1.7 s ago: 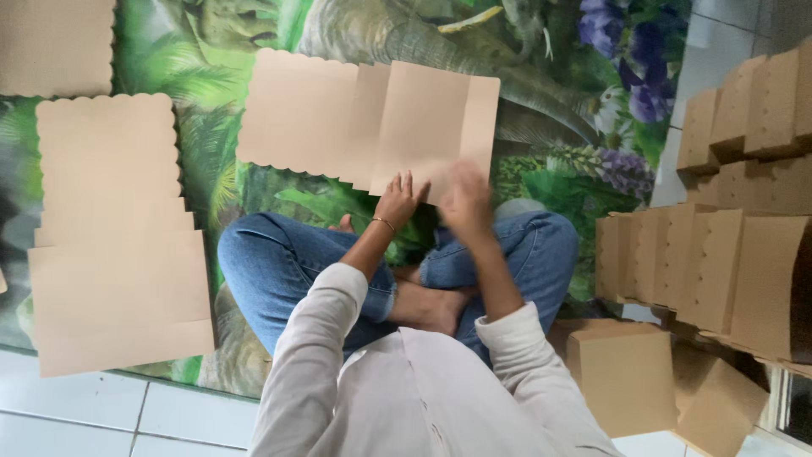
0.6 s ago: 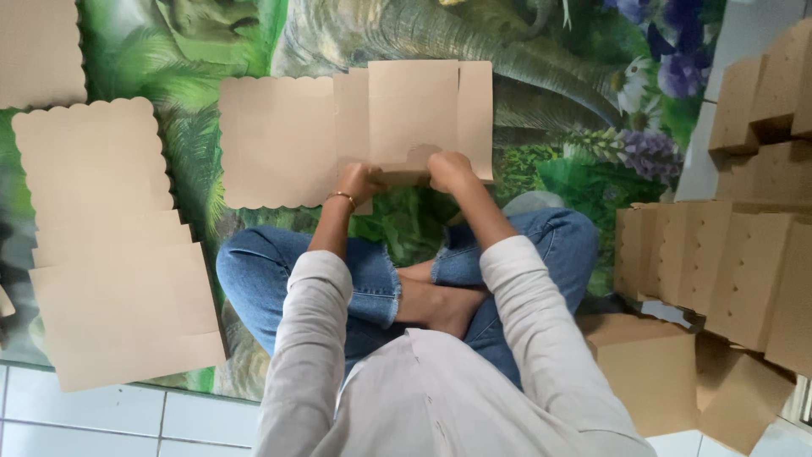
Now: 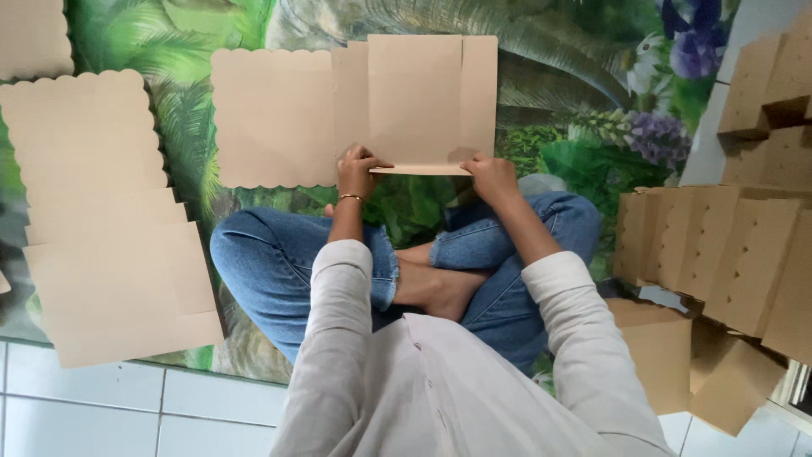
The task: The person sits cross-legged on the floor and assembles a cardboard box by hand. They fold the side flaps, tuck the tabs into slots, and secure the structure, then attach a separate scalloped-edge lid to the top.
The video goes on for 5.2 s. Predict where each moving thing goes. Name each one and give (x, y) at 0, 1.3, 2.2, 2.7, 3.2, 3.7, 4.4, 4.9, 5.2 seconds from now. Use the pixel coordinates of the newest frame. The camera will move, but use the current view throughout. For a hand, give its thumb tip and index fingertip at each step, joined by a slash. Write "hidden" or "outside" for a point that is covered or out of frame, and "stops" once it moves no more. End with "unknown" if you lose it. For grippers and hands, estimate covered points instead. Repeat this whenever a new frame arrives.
left hand: (383, 169)/(389, 166) (414, 170)/(343, 140) (353, 162)/(291, 126) (383, 161)/(325, 130) (327, 164)/(339, 132) (316, 185)/(293, 129) (335, 178)/(302, 126) (339, 169)/(334, 159) (340, 168)/(337, 163)
right hand: (474, 169)/(465, 170) (421, 162)/(457, 129) (480, 161)/(501, 117) (491, 166)/(509, 115) (370, 205)/(354, 170) (347, 185)/(338, 170) (357, 168)/(353, 165) (370, 168)/(365, 163) (368, 163)/(374, 157)

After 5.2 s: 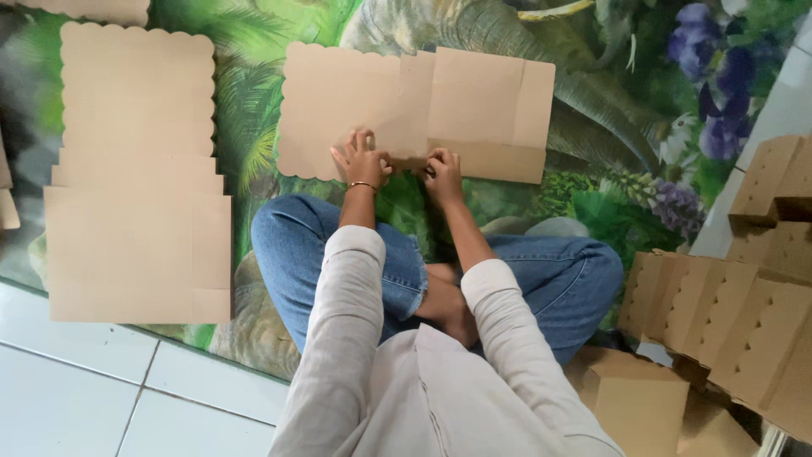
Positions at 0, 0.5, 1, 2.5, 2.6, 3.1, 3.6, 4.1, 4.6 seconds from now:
brown cardboard box blank with scalloped lid: (414, 112) (416, 112) (421, 114) (487, 112) stops
left hand: (392, 171)/(391, 165) (402, 168)/(373, 141) (317, 147)/(276, 129) (407, 163)/(405, 166) (393, 160)/(396, 165) (380, 166)/(364, 156) (358, 146)/(346, 143) (409, 164)/(354, 143) (391, 168)/(352, 133)
right hand: (419, 172)/(427, 167) (418, 170)/(444, 148) (402, 193)/(400, 174) (441, 172)/(442, 167) (443, 168)/(445, 164) (444, 168)/(464, 141) (457, 169)/(472, 135) (424, 168)/(457, 125) (437, 165)/(463, 129)

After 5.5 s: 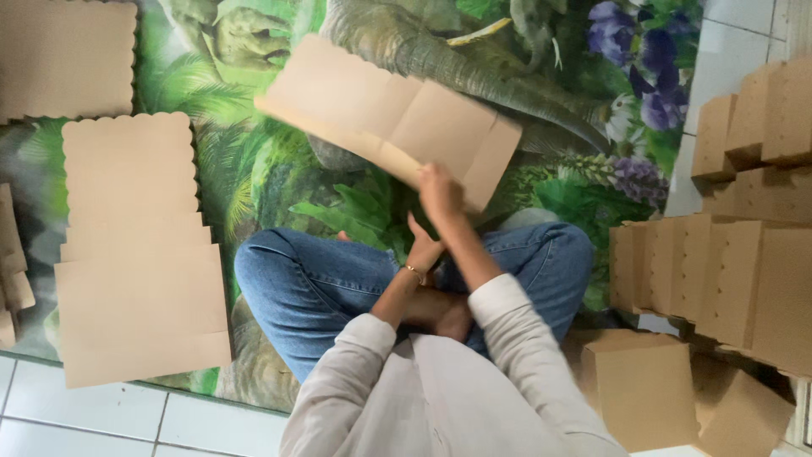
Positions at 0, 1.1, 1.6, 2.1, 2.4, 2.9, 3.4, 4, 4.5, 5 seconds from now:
brown cardboard box blank with scalloped lid: (393, 123) (431, 120) (432, 124) (421, 135) (445, 155) (443, 156) (444, 152) (445, 151) (442, 148) (441, 145)
left hand: (459, 237)/(412, 212) (417, 226)/(412, 184) (415, 225)/(422, 212) (342, 239)/(381, 205) (365, 239)/(361, 199) (366, 226)/(360, 196) (373, 192)/(379, 185) (368, 196)/(368, 190) (383, 192)/(368, 190) (405, 182)/(353, 177)
right hand: (423, 173)/(427, 172) (434, 228)/(430, 215) (454, 226)/(445, 189) (437, 190)/(421, 177) (431, 210)/(424, 196) (441, 201)/(427, 192) (442, 191)/(432, 185) (432, 185)/(426, 186) (416, 186)/(428, 184) (406, 185)/(444, 155)

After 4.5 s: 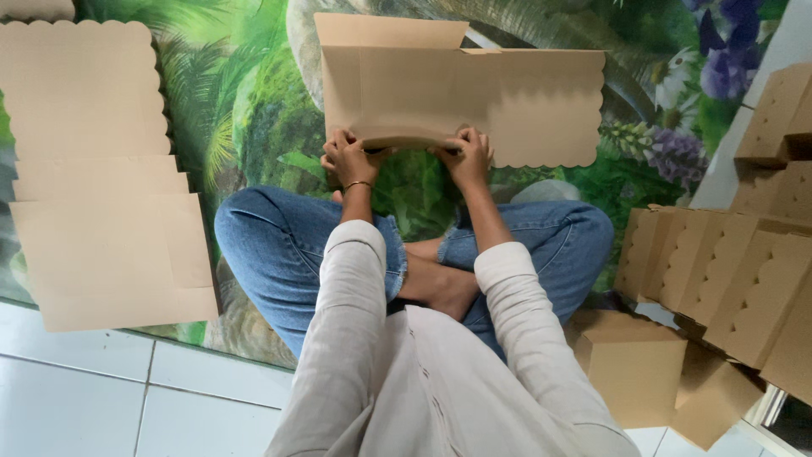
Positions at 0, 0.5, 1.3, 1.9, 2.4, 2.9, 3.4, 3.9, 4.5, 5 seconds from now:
brown cardboard box blank with scalloped lid: (466, 103) (466, 100) (465, 105) (466, 105) (459, 101) (462, 103) (423, 103) (427, 97) (424, 93) (425, 89)
left hand: (391, 151)/(373, 146) (418, 143)/(356, 131) (334, 135)/(319, 136) (329, 150)/(332, 146) (334, 142)/(316, 145) (343, 140)/(315, 130) (320, 110)/(291, 94) (409, 161)/(409, 146) (419, 145)/(399, 130) (413, 137)/(407, 133)
right hand: (430, 148)/(443, 145) (418, 145)/(467, 113) (440, 144)/(442, 143) (364, 159)/(358, 152) (354, 144)/(366, 143) (353, 147)/(387, 121) (448, 174)/(449, 152) (444, 160)/(442, 152) (438, 144)/(460, 132) (437, 163)/(456, 131)

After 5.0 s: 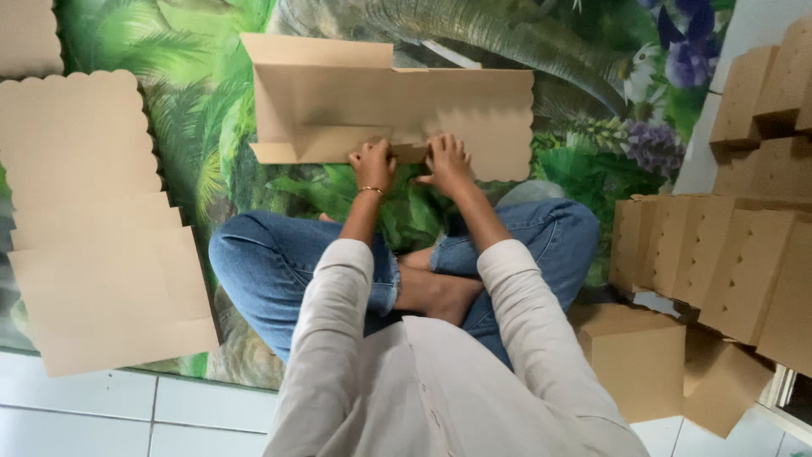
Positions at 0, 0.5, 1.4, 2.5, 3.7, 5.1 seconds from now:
brown cardboard box blank with scalloped lid: (398, 112) (336, 122) (333, 123) (333, 119) (336, 119) (328, 119)
left hand: (393, 158)/(387, 155) (362, 175)/(359, 165) (379, 173)/(381, 176) (405, 170)/(379, 159) (410, 183)/(416, 159) (438, 177)/(390, 188)
right hand: (417, 181)/(432, 149) (416, 191)/(410, 179) (411, 185)/(406, 175) (426, 174)/(443, 165) (464, 175)/(465, 166) (438, 214)/(432, 198)

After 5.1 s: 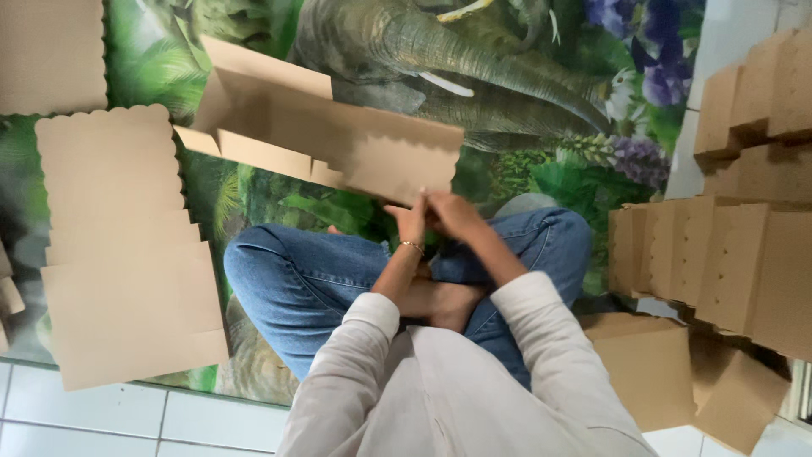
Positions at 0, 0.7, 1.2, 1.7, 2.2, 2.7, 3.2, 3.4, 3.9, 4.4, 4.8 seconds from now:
brown cardboard box blank with scalloped lid: (327, 136) (409, 88) (408, 88) (409, 88) (409, 84) (408, 84) (409, 83) (410, 81) (412, 81) (410, 84) (407, 85)
left hand: (431, 189)/(388, 203) (370, 197)/(357, 171) (386, 222)/(374, 191) (397, 212)/(398, 204) (398, 192)/(398, 195) (383, 195)/(371, 185) (409, 191)/(379, 167) (419, 190)/(391, 166) (380, 198)/(373, 189) (364, 200)/(361, 200) (363, 206)/(343, 200)
right hand: (430, 220)/(424, 206) (445, 200)/(438, 191) (445, 202)/(444, 196) (434, 207)/(432, 201) (429, 197)/(432, 191) (454, 189)/(466, 181) (440, 188)/(463, 155) (428, 190)/(453, 161) (454, 192)/(471, 178) (459, 198)/(453, 197) (450, 201)/(461, 190)

